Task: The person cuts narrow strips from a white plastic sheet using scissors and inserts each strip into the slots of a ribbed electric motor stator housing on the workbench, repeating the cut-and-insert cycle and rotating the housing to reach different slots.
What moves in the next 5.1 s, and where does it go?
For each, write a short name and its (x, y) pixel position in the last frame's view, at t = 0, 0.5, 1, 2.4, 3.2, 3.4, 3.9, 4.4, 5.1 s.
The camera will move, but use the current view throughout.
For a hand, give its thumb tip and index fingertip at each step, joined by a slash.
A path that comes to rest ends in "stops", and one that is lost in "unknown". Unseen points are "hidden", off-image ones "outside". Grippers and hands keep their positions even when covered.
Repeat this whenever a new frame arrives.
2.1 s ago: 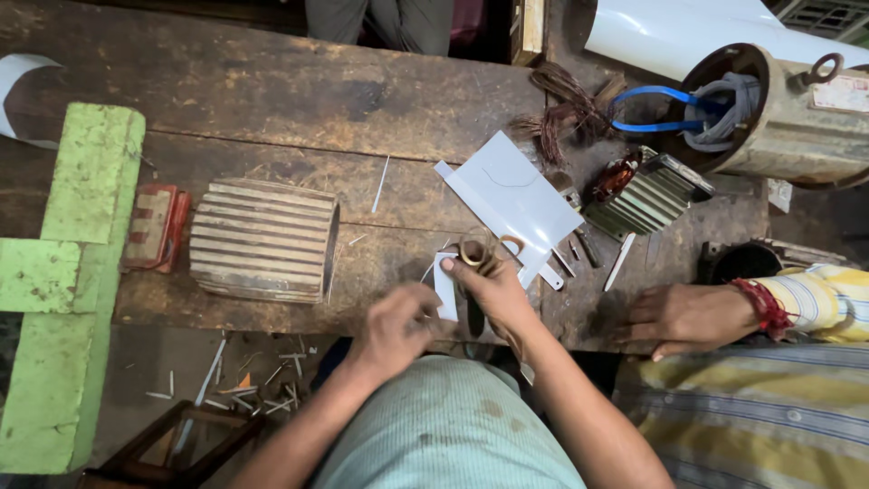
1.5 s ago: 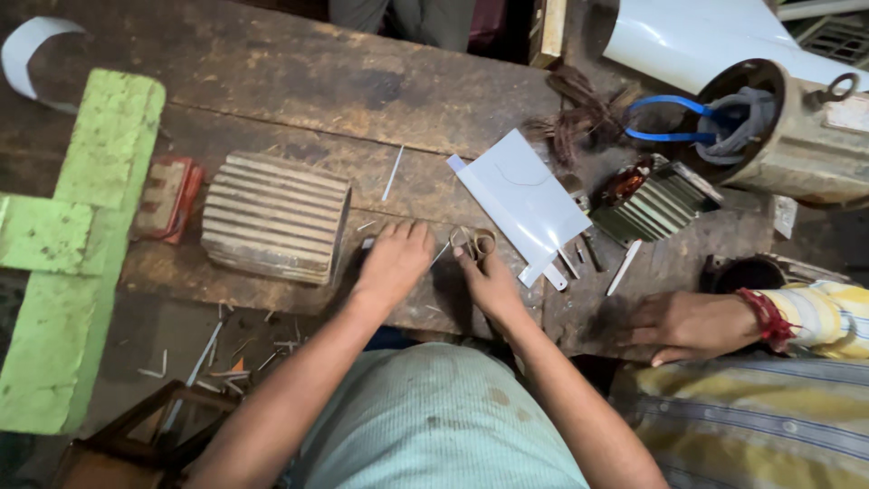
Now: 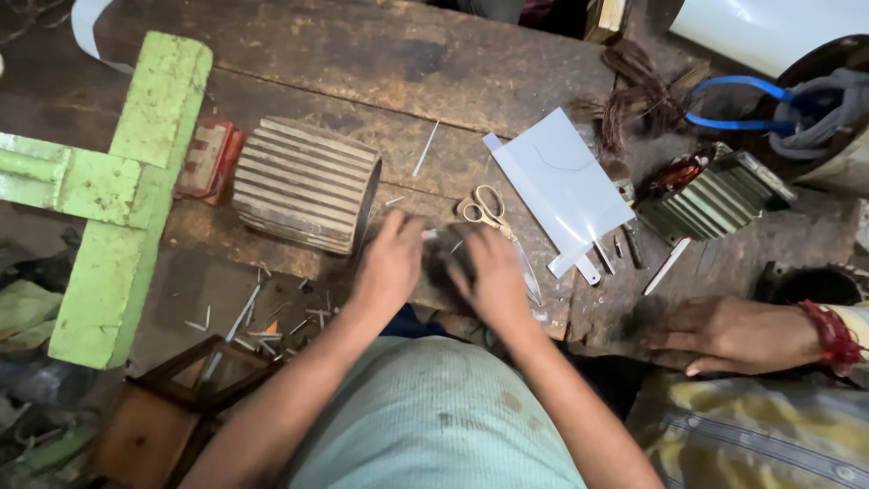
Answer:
narrow white plastic strip: (429, 235) (387, 234) (374, 199) (373, 193) (372, 195) hidden hidden hidden hidden
ribbed beige stator housing: (307, 185) (307, 185) (307, 185) (307, 185) (307, 185) (307, 185) (322, 179) (380, 196) (338, 189)
left hand: (418, 240)/(422, 229) (334, 257)/(327, 245) (270, 287)/(261, 277) (290, 284)/(282, 274) (284, 285)/(277, 277) (288, 284)/(279, 277) (245, 214)/(241, 208) (251, 169)/(249, 162) (303, 223)/(319, 196)
right hand: (450, 262)/(460, 228) (382, 250)/(387, 221) (368, 208)/(373, 186) (375, 208)/(382, 181) (380, 213)/(382, 200) (370, 211)/(374, 194) (393, 213)/(400, 193) (437, 235)/(436, 226) (416, 260)/(419, 242)

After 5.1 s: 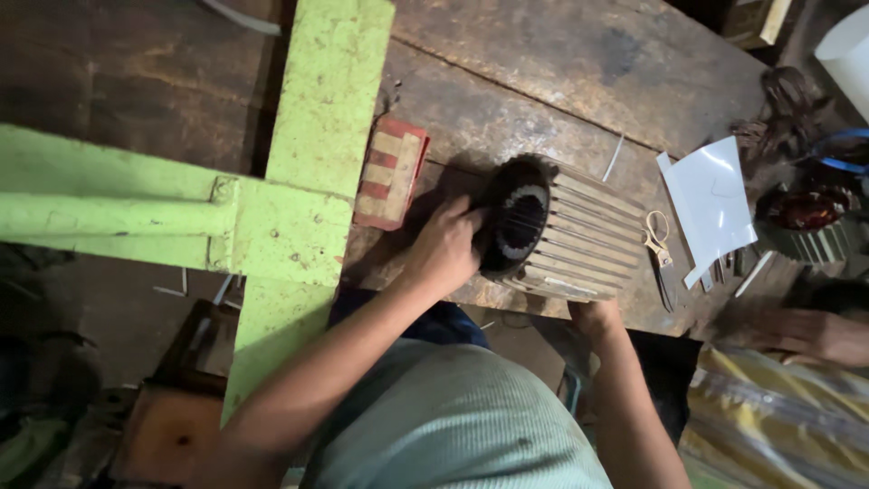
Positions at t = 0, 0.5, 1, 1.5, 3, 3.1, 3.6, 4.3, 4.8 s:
brass-handled scissors: (661, 255) (661, 255) (661, 255) (661, 255) (661, 255) (661, 255) (661, 255) (661, 255) (695, 241)
narrow white plastic strip: hidden hidden hidden hidden hidden hidden hidden (415, 107) (635, 278)
ribbed beige stator housing: (563, 231) (576, 239) (584, 241) (568, 214) (543, 191) (549, 193) (552, 189) (587, 201) (587, 201)
left hand: (467, 241)/(483, 211) (529, 258)/(509, 197) (534, 134)/(493, 138) (573, 121)/(530, 108) (456, 134)/(445, 128) (457, 130)/(445, 125) (444, 113)/(440, 120) (415, 105)/(405, 90) (589, 300)/(611, 306)
right hand: (567, 271)/(564, 251) (593, 280)/(573, 272) (591, 267)/(564, 273) (557, 263)/(553, 254) (529, 223)/(537, 211) (534, 228)/(536, 218) (534, 235)/(534, 218) (590, 240)/(594, 230) (677, 258)/(701, 239)

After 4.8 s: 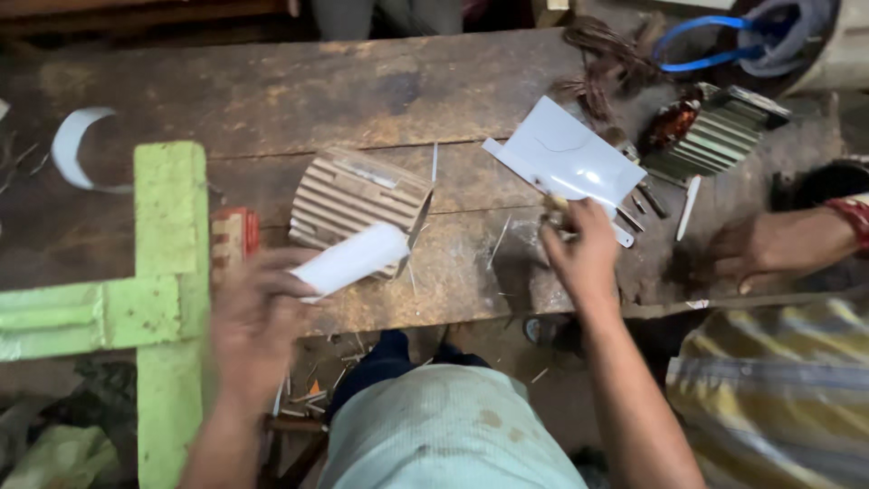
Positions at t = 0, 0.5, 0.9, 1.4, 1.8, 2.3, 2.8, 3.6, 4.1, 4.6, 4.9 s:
brass-handled scissors: (555, 208) (506, 263) (526, 285) (533, 326) (525, 341) (525, 343) (529, 344) (523, 338) (532, 335) (539, 324) (540, 319)
narrow white plastic strip: (349, 261) (478, 265) (485, 235) (511, 195) (506, 215) (508, 219) (519, 225) (510, 220) (532, 229) (546, 229) (554, 254)
left hand: (299, 294)/(308, 292) (439, 297)/(444, 279) (485, 267)/(489, 256) (518, 265)/(506, 207) (514, 285)/(491, 207) (516, 295)/(496, 215) (534, 295)/(511, 219) (508, 221)/(490, 215) (526, 220)/(510, 218) (541, 222)/(523, 212) (552, 236)/(531, 224)
right hand: (547, 232)/(558, 203) (516, 303)/(504, 287) (516, 333)/(525, 337) (540, 414)/(521, 375) (513, 423)/(520, 390) (502, 419)/(522, 395) (506, 410)/(519, 381) (503, 414)/(520, 386) (514, 408)/(527, 380) (521, 401)/(520, 362) (519, 387)/(522, 363)

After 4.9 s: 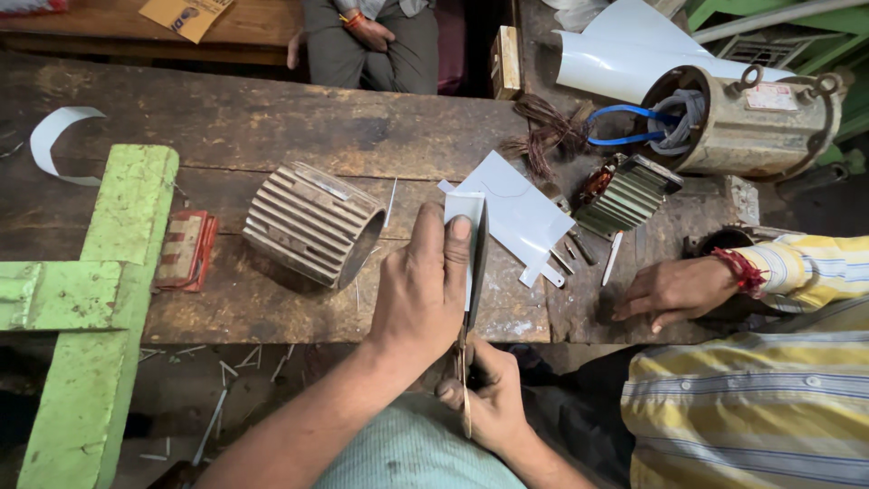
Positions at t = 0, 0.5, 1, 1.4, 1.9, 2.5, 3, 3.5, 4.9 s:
brass-handled scissors: (466, 326) (482, 312) (491, 315) (470, 302) (488, 296) stops
narrow white plastic strip: (468, 247) (482, 272) (489, 284) (442, 279) (403, 297) (369, 265) (363, 263) hidden hidden
left hand: (465, 228)/(453, 223) (481, 253)/(466, 245) (486, 259)/(479, 252) (443, 261)/(435, 258) (399, 347)/(417, 333) (334, 353)/(345, 329) (316, 354)/(321, 334) (310, 357)/(318, 337) (229, 214)/(257, 220)
right hand: (439, 387)/(448, 373) (461, 386)/(459, 364) (466, 370)/(463, 360) (467, 337)/(486, 334) (410, 305)/(409, 292) (374, 271)/(381, 263) (359, 269)/(368, 254) (355, 266)/(367, 236) (360, 286)/(358, 265)

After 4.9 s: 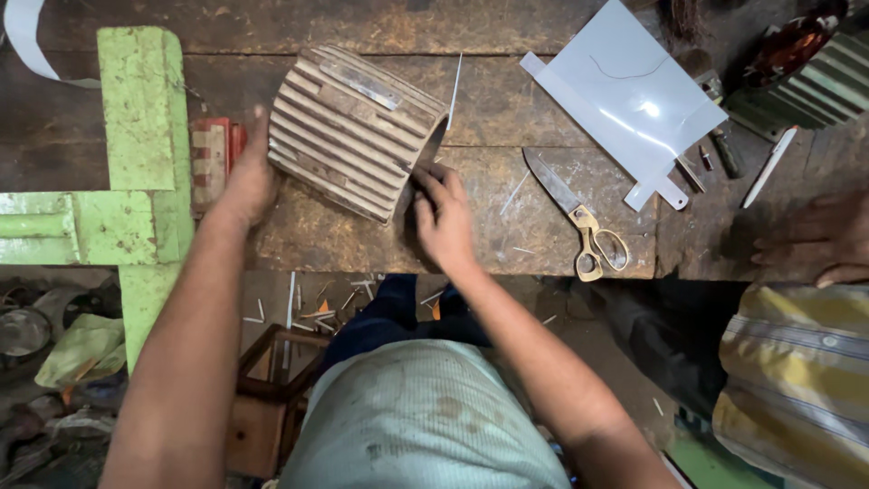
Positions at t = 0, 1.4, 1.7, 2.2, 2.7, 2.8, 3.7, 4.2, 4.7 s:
brass-handled scissors: (582, 217) (582, 217) (582, 217) (582, 217) (582, 217) (582, 217) (582, 217) (585, 219) (570, 233)
left hand: (257, 111)/(292, 111) (258, 160)/(248, 116) (280, 141)/(288, 139) (283, 146)/(285, 139) (293, 151)/(291, 139) (292, 147)/(289, 143) (311, 120)/(318, 113) (315, 136)/(314, 128) (198, 180)/(149, 154)
right hand: (420, 198)/(416, 172) (399, 196)/(413, 183) (398, 198)/(408, 180) (401, 196)/(411, 181) (403, 194)/(416, 181) (406, 190)/(418, 181) (444, 226)/(438, 206) (583, 260)/(596, 242) (562, 270)/(572, 265)

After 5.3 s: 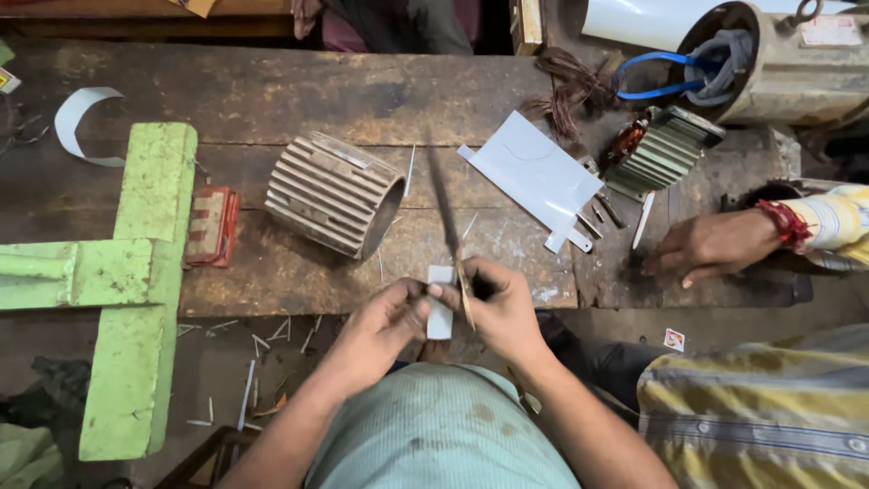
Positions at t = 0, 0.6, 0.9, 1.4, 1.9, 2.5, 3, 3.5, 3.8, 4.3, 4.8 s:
brass-handled scissors: (455, 251) (486, 302) (462, 320) (459, 319) (463, 315) (465, 313) (473, 306) (484, 293) (485, 295) (497, 280) (511, 246)
narrow white plastic strip: (440, 302) (403, 189) (421, 169) (422, 175) (421, 171) (435, 170) (462, 199) (479, 218) (476, 221) (455, 223) (473, 272)
left hand: (425, 306)/(431, 304) (407, 229)/(400, 191) (428, 223)/(412, 173) (424, 230)/(416, 206) (425, 225)/(414, 225) (442, 230)/(428, 196) (460, 251)/(441, 183) (469, 266)/(452, 192) (473, 269)/(455, 197) (461, 252)/(454, 218) (447, 272)/(459, 231)
right hand: (434, 293)/(447, 287) (475, 359)/(480, 355) (464, 400)/(462, 373) (446, 395)/(461, 370) (444, 387)/(467, 367) (447, 382)/(466, 359) (456, 377)/(459, 353) (466, 369)/(467, 351) (461, 363)/(468, 350) (480, 347)/(469, 334) (473, 305)/(479, 302)

